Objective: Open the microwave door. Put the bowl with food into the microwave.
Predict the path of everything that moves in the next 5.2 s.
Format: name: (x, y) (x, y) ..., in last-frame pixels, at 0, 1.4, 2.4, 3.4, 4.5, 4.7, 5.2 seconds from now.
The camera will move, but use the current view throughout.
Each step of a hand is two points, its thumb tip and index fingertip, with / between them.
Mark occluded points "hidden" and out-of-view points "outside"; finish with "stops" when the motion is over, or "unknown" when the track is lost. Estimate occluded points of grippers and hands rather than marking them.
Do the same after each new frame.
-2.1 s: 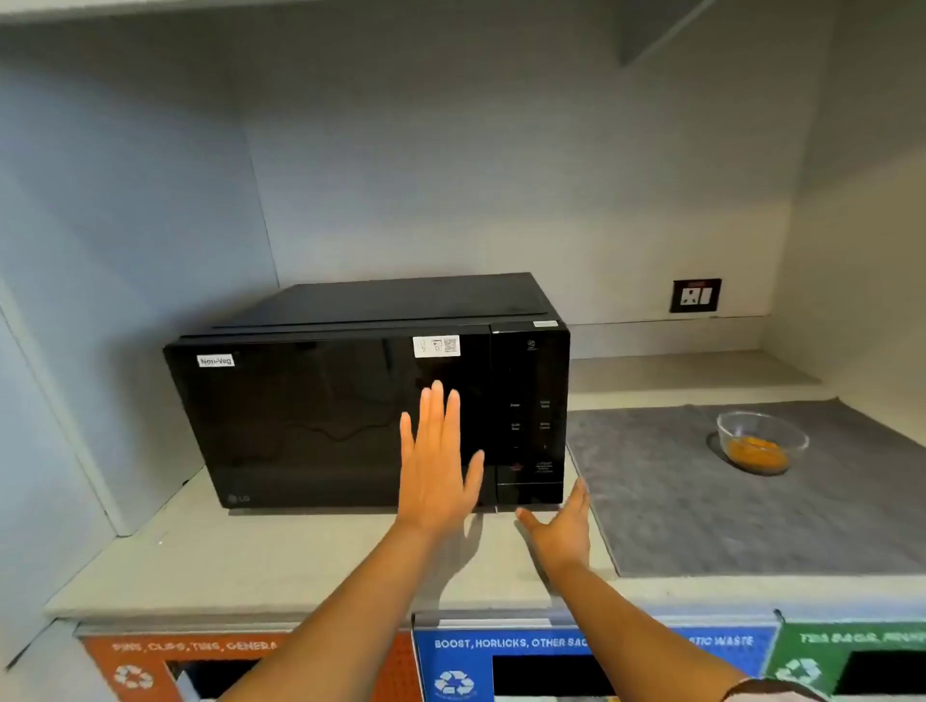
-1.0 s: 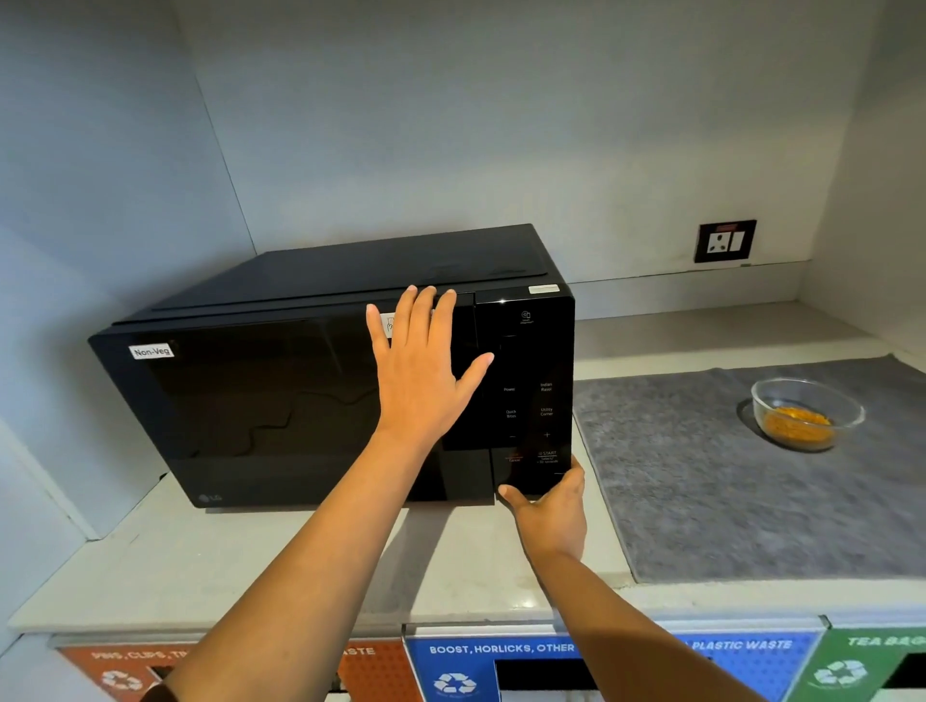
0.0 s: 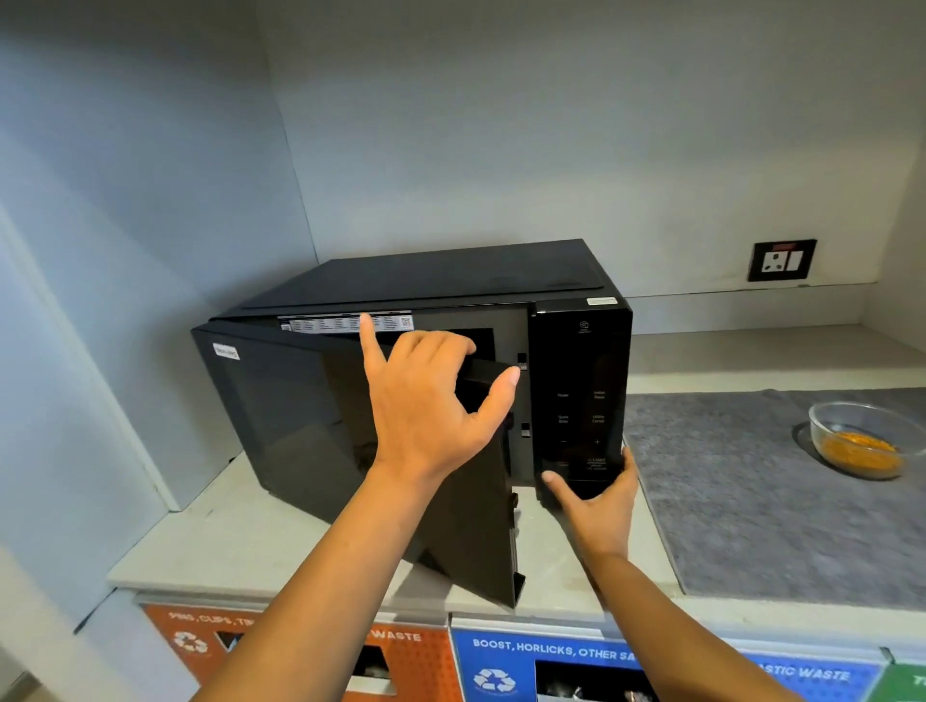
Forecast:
black microwave door: (347, 441) (158, 629) (146, 526) (122, 518) stops
left hand: (509, 358)/(477, 358) outside outside (473, 542)/(473, 496) (775, 434)/(759, 417) (769, 434)/(753, 417) (760, 441)/(747, 431)
right hand: (542, 470)/(612, 444) (326, 575)/(399, 549) (242, 582)/(329, 538) (647, 532)/(701, 512) (896, 443)/(887, 455) (907, 454)/(889, 461) (904, 460)/(894, 463)

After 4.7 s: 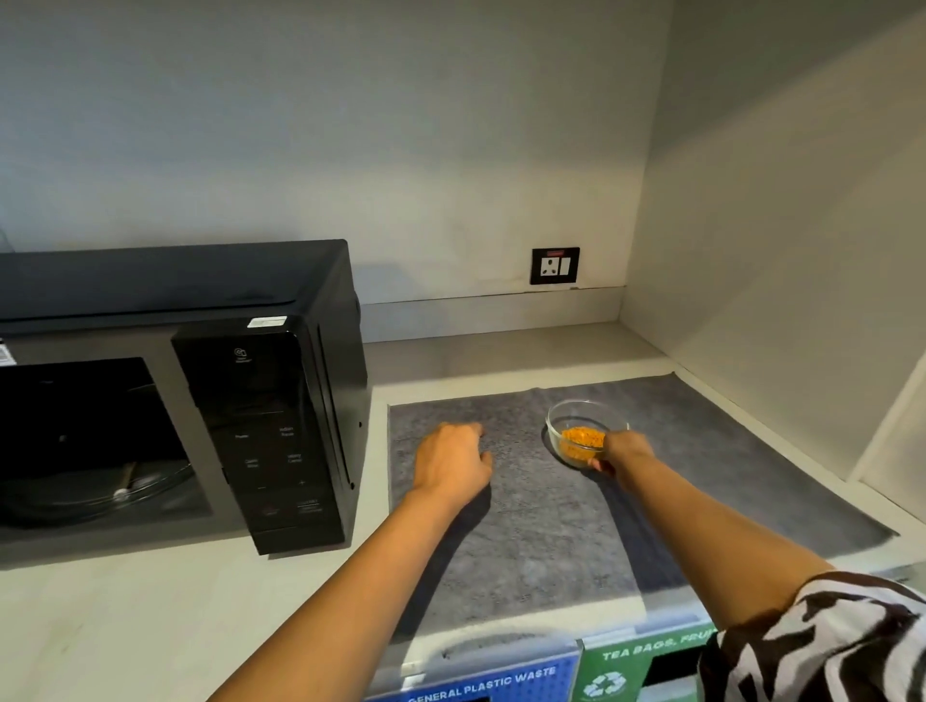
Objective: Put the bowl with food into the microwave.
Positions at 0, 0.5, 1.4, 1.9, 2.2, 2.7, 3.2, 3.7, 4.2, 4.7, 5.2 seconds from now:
glass bowl with orange food: (584, 434) (577, 437) (391, 609) outside outside outside outside (91, 407) (112, 412) (115, 414) (124, 413)
left hand: (488, 446)/(483, 427) (466, 460)/(463, 447) outside/(187, 669) outside outside outside outside (26, 398)/(60, 404) (37, 401)/(86, 405) (20, 400)/(95, 405) (36, 400)/(94, 405)
right hand: (615, 443)/(607, 449) (604, 452)/(598, 456) (444, 646)/(440, 623) outside outside outside (62, 463)/(62, 470) (136, 384)/(119, 396) (145, 392)/(131, 407) (147, 398)/(130, 412) (147, 396)/(136, 417)

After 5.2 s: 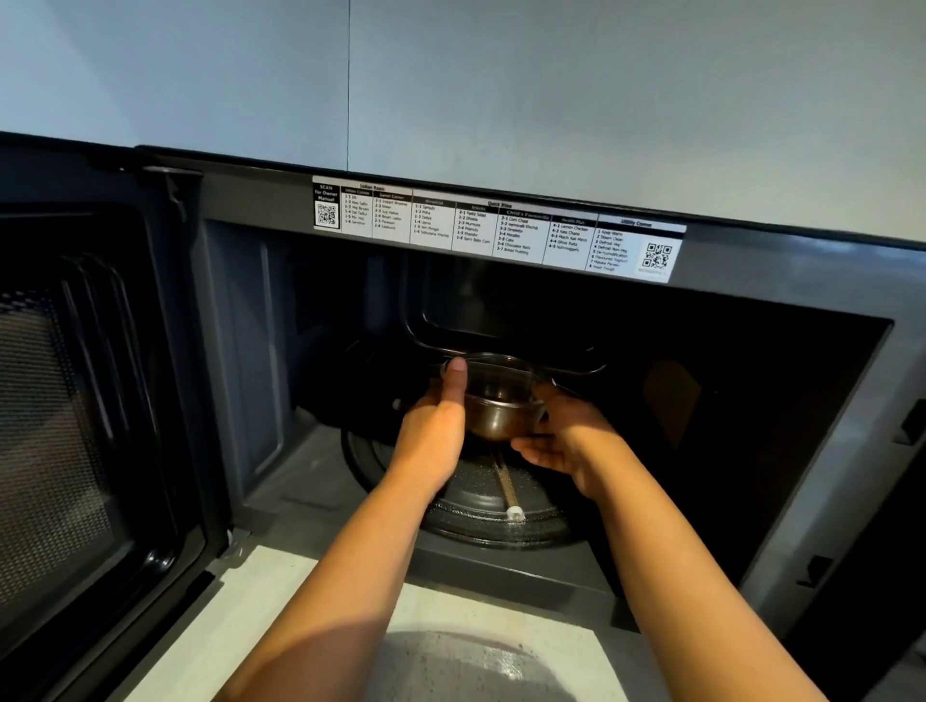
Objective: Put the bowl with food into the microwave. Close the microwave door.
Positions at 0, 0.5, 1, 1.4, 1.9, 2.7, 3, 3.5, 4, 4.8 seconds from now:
black microwave door: (65, 427) (65, 427) (65, 427) (65, 427) outside outside (394, 628) (465, 488) (475, 446) (472, 447)
left hand: (458, 354)/(457, 376) (484, 364)/(473, 371) (599, 478)/(498, 377) unknown
right hand: (532, 382)/(524, 407) (555, 359)/(554, 384) (703, 433)/(656, 480) unknown

